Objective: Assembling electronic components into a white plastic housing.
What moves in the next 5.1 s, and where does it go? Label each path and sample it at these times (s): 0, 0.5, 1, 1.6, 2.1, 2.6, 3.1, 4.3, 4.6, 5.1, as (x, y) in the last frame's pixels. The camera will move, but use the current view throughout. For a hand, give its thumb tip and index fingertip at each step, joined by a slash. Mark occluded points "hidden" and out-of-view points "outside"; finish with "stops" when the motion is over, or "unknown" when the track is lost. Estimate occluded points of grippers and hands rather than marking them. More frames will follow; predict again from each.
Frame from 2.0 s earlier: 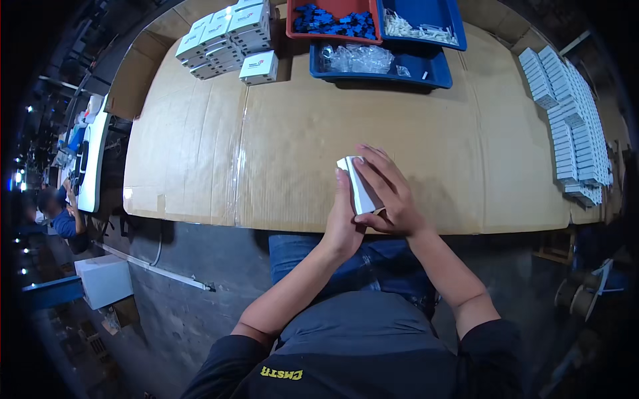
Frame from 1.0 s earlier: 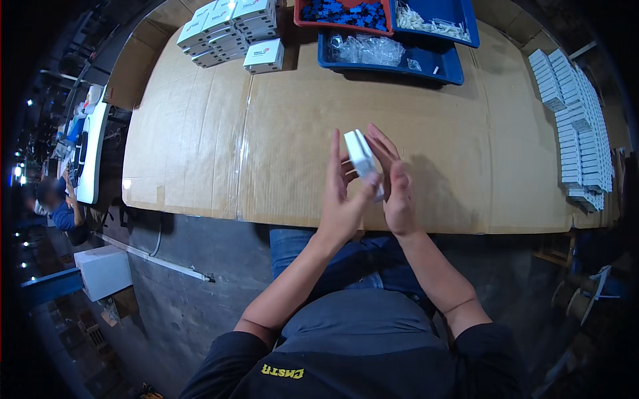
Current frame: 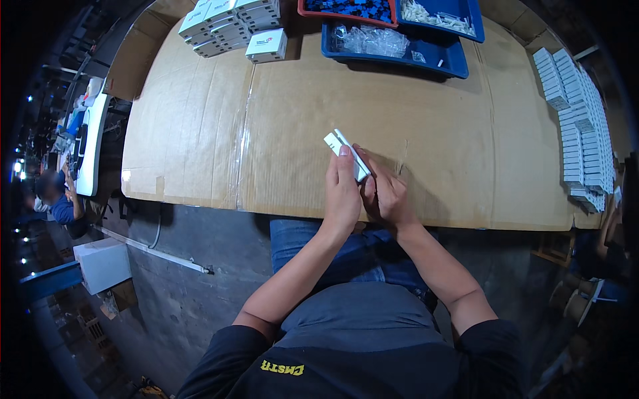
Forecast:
white plastic housing base: (342, 156) (336, 152) (352, 157) (344, 156) (346, 152) (353, 156) (350, 157) (352, 178) (350, 178) (348, 165)
white plastic housing cover: (352, 152) (346, 149) (360, 154) (353, 155) (354, 152) (361, 154) (360, 155) (361, 176) (359, 176) (358, 163)
left hand: (341, 146)/(360, 156) (336, 146)/(345, 138) (340, 153)/(332, 121) (340, 165)/(337, 124) (342, 160)/(341, 124) (350, 163)/(348, 133) (350, 168)/(348, 134) (362, 208)/(346, 143) (353, 198)/(346, 148) (359, 201)/(334, 135)
right hand: (367, 174)/(364, 151) (366, 172)/(357, 147) (360, 172)/(359, 144) (355, 191)/(361, 155) (356, 185)/(362, 149) (363, 181)/(366, 147) (364, 182)/(365, 149) (354, 175)/(350, 157) (357, 180)/(349, 160) (361, 167)/(349, 149)

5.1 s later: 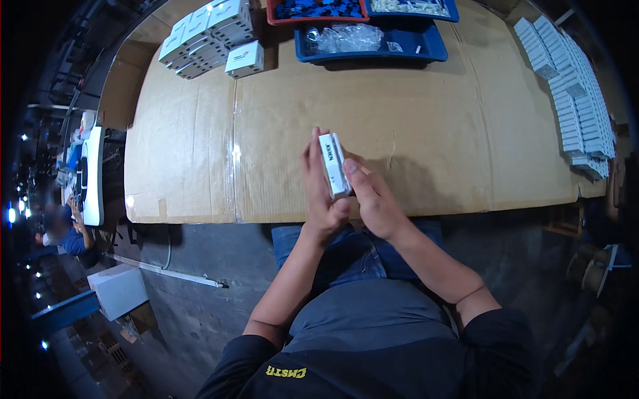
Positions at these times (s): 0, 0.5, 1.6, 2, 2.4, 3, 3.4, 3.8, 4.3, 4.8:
white plastic housing base: (332, 166) (339, 177) (323, 158) (327, 156) (327, 160) (340, 154) (324, 159) (323, 160) (324, 166) (343, 184)
white plastic housing cover: (341, 163) (359, 173) (336, 156) (338, 153) (337, 155) (347, 148) (334, 158) (334, 159) (333, 164) (352, 184)
left hand: (345, 200)/(315, 138) (326, 158)/(359, 147) (316, 151)/(336, 142) (327, 153)/(348, 152) (325, 156)/(346, 160) (355, 180)/(318, 128) (324, 154)/(323, 132) (318, 161)/(320, 134) (323, 177)/(317, 140) (342, 210)/(329, 148)
right hand: (345, 166)/(333, 149) (348, 210)/(354, 150) (356, 180)/(349, 145) (354, 175)/(350, 152) (354, 175)/(348, 151) (353, 162)/(347, 150) (339, 181)/(340, 152) (342, 185)/(339, 161) (346, 189)/(336, 161) (364, 164)/(336, 177)

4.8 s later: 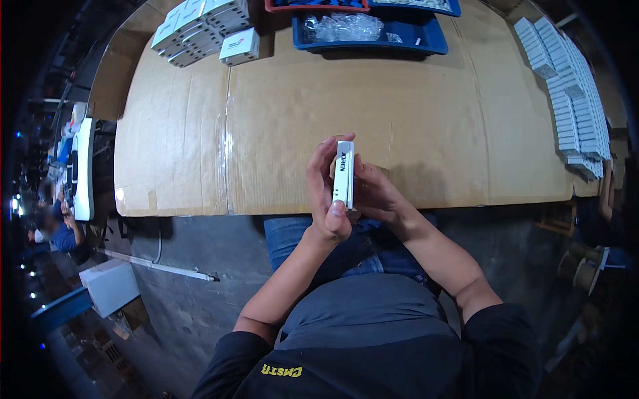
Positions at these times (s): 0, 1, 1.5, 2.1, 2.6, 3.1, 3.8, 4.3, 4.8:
white plastic housing base: (341, 175) (335, 169) (329, 166) (323, 172) (337, 177) (343, 178) (332, 161) (342, 159) (330, 170)
white plastic housing cover: (351, 175) (344, 165) (340, 165) (342, 167) (355, 175) (360, 171) (340, 148) (352, 153) (341, 165)
left hand: (343, 201)/(329, 137) (339, 189)/(329, 142) (340, 186)/(319, 134) (304, 156)/(340, 144) (320, 159)/(364, 154) (325, 158)/(363, 157) (315, 146)/(337, 148) (363, 190)/(317, 126) (345, 207)/(319, 136)
right hand: (363, 155)/(334, 168) (340, 176)/(333, 154) (346, 164)/(331, 148) (341, 199)/(344, 141) (343, 213)/(348, 147) (352, 206)/(354, 145) (361, 167)/(349, 149) (357, 150)/(342, 139) (347, 159)/(328, 170)

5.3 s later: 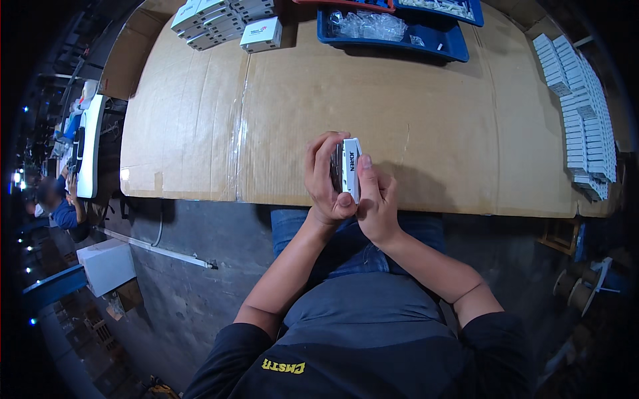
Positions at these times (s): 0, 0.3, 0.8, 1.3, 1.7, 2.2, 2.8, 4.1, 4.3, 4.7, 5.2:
white plastic housing base: (345, 169) (347, 168) (349, 172) (345, 166) (337, 157) (338, 158) (356, 166) (353, 130) (352, 125) stops
white plastic housing cover: (358, 165) (360, 164) (358, 167) (356, 162) (348, 158) (360, 157) (413, 126) (407, 128) stops
left hand: (352, 199)/(338, 134) (352, 204)/(339, 134) (376, 216)/(341, 133) (345, 190)/(343, 138) (342, 181)/(332, 129) (322, 139)/(358, 138) (324, 144)/(366, 144) unknown
right hand: (370, 156)/(350, 188) (371, 157)/(348, 184) (359, 156)/(344, 141) (362, 160)/(340, 170) (357, 151)/(346, 171) (351, 188)/(362, 134) (418, 146)/(402, 102) (412, 143)/(412, 138) (416, 133)/(415, 129) (420, 41)/(426, 38) (397, 24)/(411, 27)

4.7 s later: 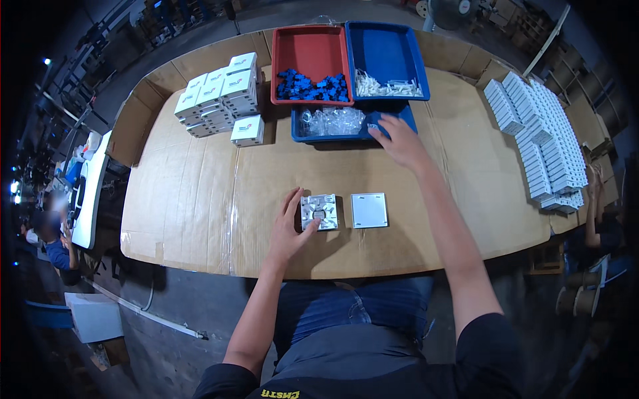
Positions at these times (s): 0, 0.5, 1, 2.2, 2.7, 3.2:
small clear plastic bag: hidden hidden (377, 156) (345, 200) (338, 198) (347, 200)
left hand: (316, 221)/(300, 190) (316, 219)/(302, 193) (325, 201)/(322, 185) (328, 201)/(334, 203) (321, 202)/(330, 202) (336, 206)/(341, 203)
right hand: (373, 130)/(379, 124) (356, 114)/(370, 113) (391, 155)/(390, 149) (357, 197)/(351, 199) (354, 192)/(346, 194) (364, 190)/(356, 194)

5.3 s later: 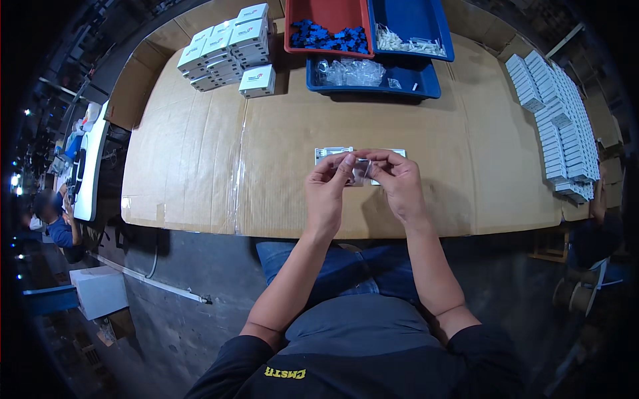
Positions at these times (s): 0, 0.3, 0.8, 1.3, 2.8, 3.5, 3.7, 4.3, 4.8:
small clear plastic bag: (361, 170) (367, 170) (362, 175) (356, 176) (362, 204) (362, 204) (362, 205) (362, 204) (364, 198)
small thin white plastic piece: hidden hidden hidden hidden hidden hidden hidden (429, 19) (371, 172)
left hand: (349, 159)/(355, 154) (362, 181)/(355, 143) (356, 191)/(360, 163) (359, 186)/(357, 168) (353, 185)/(376, 198) (355, 185)/(379, 198) (354, 185)/(379, 197) (355, 184)/(380, 199) (355, 179)/(381, 192)
right hand: (369, 165)/(365, 155) (368, 169)/(364, 154) (368, 172)/(367, 159) (374, 167)/(369, 162) (408, 38)/(404, 35) (407, 43)/(408, 40) (405, 42)/(405, 39) (435, 22)/(426, 21) (382, 166)/(378, 162)

